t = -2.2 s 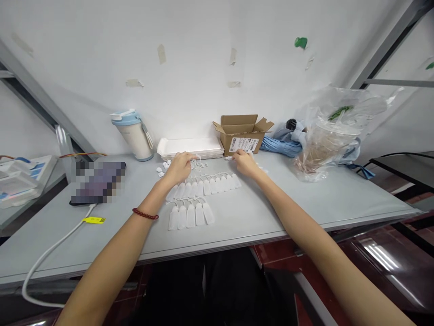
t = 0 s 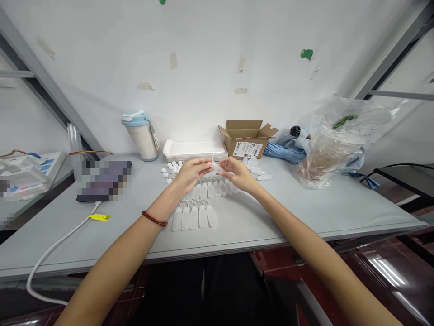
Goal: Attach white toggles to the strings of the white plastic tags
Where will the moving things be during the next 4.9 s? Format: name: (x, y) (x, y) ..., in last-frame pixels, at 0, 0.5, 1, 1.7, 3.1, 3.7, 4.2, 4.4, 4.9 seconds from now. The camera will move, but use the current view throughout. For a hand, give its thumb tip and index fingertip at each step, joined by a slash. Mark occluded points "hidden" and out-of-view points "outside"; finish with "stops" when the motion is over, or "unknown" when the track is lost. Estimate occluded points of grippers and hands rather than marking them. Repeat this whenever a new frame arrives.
white plastic tag: (216, 168) (217, 168) (220, 167) (224, 213) (218, 216) stops
white plastic tag: hidden hidden hidden hidden hidden hidden hidden (259, 176) (234, 166)
white toggle with string: (212, 161) (214, 160) (218, 158) hidden (215, 203) stops
left hand: (211, 164)/(212, 162) (218, 164)/(218, 168) (222, 176)/(223, 159) (225, 222)/(220, 209) (206, 169)/(200, 178) (198, 167)/(201, 170) (197, 171)/(208, 169) (197, 173)/(209, 171) (200, 167)/(206, 168)
right hand: (219, 173)/(220, 165) (218, 171)/(216, 164) (222, 167)/(217, 162) (229, 210)/(232, 215) (230, 235)/(241, 235) (228, 209)/(237, 209) (260, 183)/(259, 172) (263, 186)/(260, 178) (234, 171)/(236, 168)

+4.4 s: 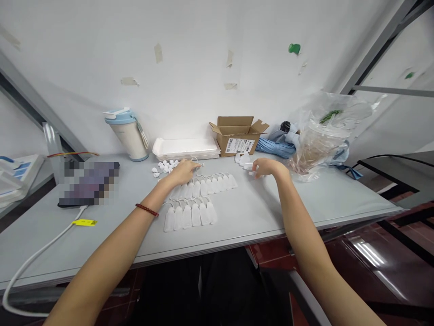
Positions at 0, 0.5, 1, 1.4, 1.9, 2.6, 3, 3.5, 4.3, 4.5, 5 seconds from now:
white plastic tag: (252, 172) (227, 163) (210, 170) (209, 168) (208, 171) (214, 166) (214, 169) (213, 174) (221, 212) stops
white toggle with string: (197, 166) (195, 162) (203, 166) (204, 165) (205, 165) (212, 160) (213, 161) hidden hidden hidden (215, 197)
left hand: (190, 171)/(203, 169) (193, 165)/(199, 166) (205, 167)/(206, 168) (207, 167)/(207, 166) (209, 168)/(211, 166) (212, 174)/(213, 163) (216, 179)/(216, 167) (215, 182)/(215, 169) (225, 220)/(221, 208) (223, 219)/(219, 209) (208, 176)/(204, 182)
right hand: (256, 181)/(253, 174) (227, 167)/(229, 165) (210, 174)/(207, 169) (211, 171)/(209, 167) (207, 174)/(207, 168) (209, 167)/(216, 163) (207, 167)/(215, 166) (210, 171)/(213, 171) (230, 207)/(227, 208) (228, 208)/(226, 209) (230, 191)/(230, 194)

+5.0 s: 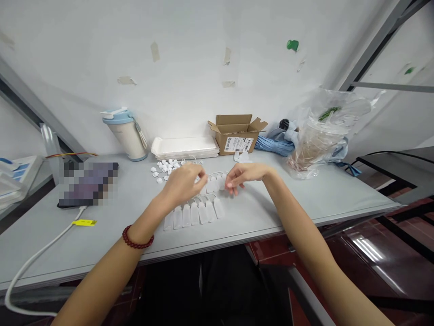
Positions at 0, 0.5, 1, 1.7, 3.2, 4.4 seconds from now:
white plastic tag: hidden (245, 160) (244, 161) (238, 159) (209, 166) (216, 171)
white toggle with string: hidden hidden (196, 161) (183, 153) (205, 161) (214, 161)
left hand: (207, 175)/(203, 181) (187, 168)/(194, 166) (191, 166)/(201, 162) (187, 157)/(190, 154) (209, 165)/(207, 159) (221, 178)/(220, 163)
right hand: (228, 189)/(229, 192) (248, 166)/(245, 160) (247, 169)/(244, 162) (245, 168)/(241, 164) (208, 171)/(207, 167) (219, 166)/(217, 168)

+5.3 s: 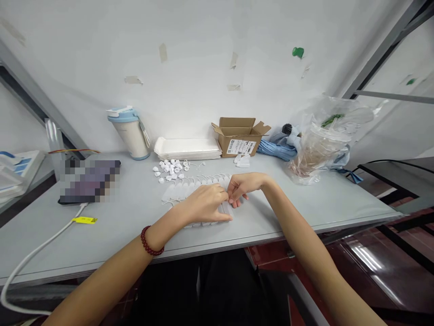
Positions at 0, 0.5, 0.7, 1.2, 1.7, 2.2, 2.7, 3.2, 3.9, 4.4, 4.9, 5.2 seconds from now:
white plastic tag: hidden hidden hidden hidden hidden hidden (243, 162) (241, 162) (238, 162) (217, 166) (211, 169) (212, 168)
white toggle with string: hidden hidden hidden hidden hidden hidden hidden (188, 162) (192, 158) (202, 160) (206, 163) (207, 160)
left hand: (231, 220)/(226, 207) (230, 217)/(224, 206) (232, 220)/(224, 206) (210, 173)/(201, 184) (191, 161)/(187, 172) (188, 166)/(192, 168) (187, 165)/(193, 166) (185, 167)/(192, 168) (188, 163)/(196, 160) (204, 162)/(206, 164) (209, 164)/(210, 164) (212, 165)/(213, 167)
right hand: (230, 205)/(232, 206) (230, 205)/(231, 207) (229, 206)/(231, 207) (238, 213)/(238, 216) (239, 217)/(234, 222) (228, 182)/(230, 187) (248, 164)/(243, 160) (248, 167)/(243, 163) (243, 168)/(240, 165) (218, 171)/(217, 168) (212, 174)/(211, 169) (213, 174)/(211, 162)

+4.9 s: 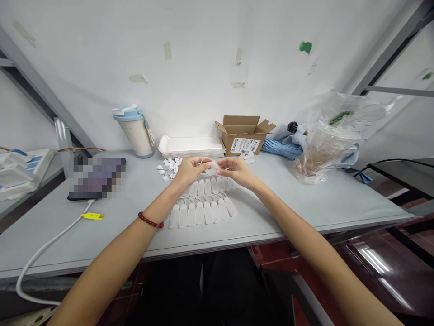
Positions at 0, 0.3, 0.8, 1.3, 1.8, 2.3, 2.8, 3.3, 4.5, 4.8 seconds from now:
white plastic tag: (215, 168) (216, 166) (219, 164) (222, 170) (227, 176) (242, 206) (238, 206) stops
white toggle with string: (210, 161) (211, 159) (217, 155) (220, 159) (224, 160) (227, 172) (229, 183) (232, 194) stops
left hand: (213, 163)/(214, 163) (216, 163)/(217, 165) (217, 168)/(217, 164) (233, 182)/(225, 168) (235, 183)/(230, 170) (249, 214)/(239, 203) (243, 212)/(235, 201) (226, 178)/(218, 184) (199, 160)/(205, 161) (191, 158)/(196, 160)
right hand: (216, 172)/(215, 167) (217, 172)/(215, 161) (222, 169)/(219, 162) (223, 170)/(230, 169) (227, 171)/(229, 170) (244, 199)/(243, 203) (241, 200)/(242, 202) (240, 193)/(245, 196) (251, 166)/(245, 160) (241, 165)/(238, 162)

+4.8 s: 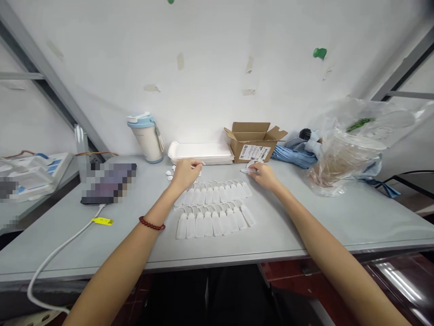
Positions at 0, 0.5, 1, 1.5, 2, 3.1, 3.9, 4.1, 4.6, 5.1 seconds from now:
white plastic tag: (248, 170) (228, 177) (228, 178) (225, 177) (229, 174) (233, 174) (236, 177) (240, 185) (255, 209) (257, 219)
white toggle with string: (202, 164) (216, 174) (221, 175) (221, 171) (225, 164) (231, 161) (233, 165) (237, 173) hidden hidden
left hand: (199, 165)/(204, 167) (216, 176)/(219, 178) (224, 177)/(220, 179) (224, 169)/(222, 177) (217, 159)/(226, 174) (236, 183)/(233, 166) (239, 186)/(235, 168) (245, 193)/(245, 175) (259, 222)/(255, 204) (261, 225)/(253, 212)
right hand: (249, 173)/(247, 169) (231, 178)/(227, 175) (231, 179)/(227, 176) (229, 183)/(221, 171) (229, 177)/(224, 170) (235, 173)/(228, 169) (238, 167)/(232, 172) (242, 172)/(241, 179) (255, 200)/(253, 202) (256, 207)/(250, 207)

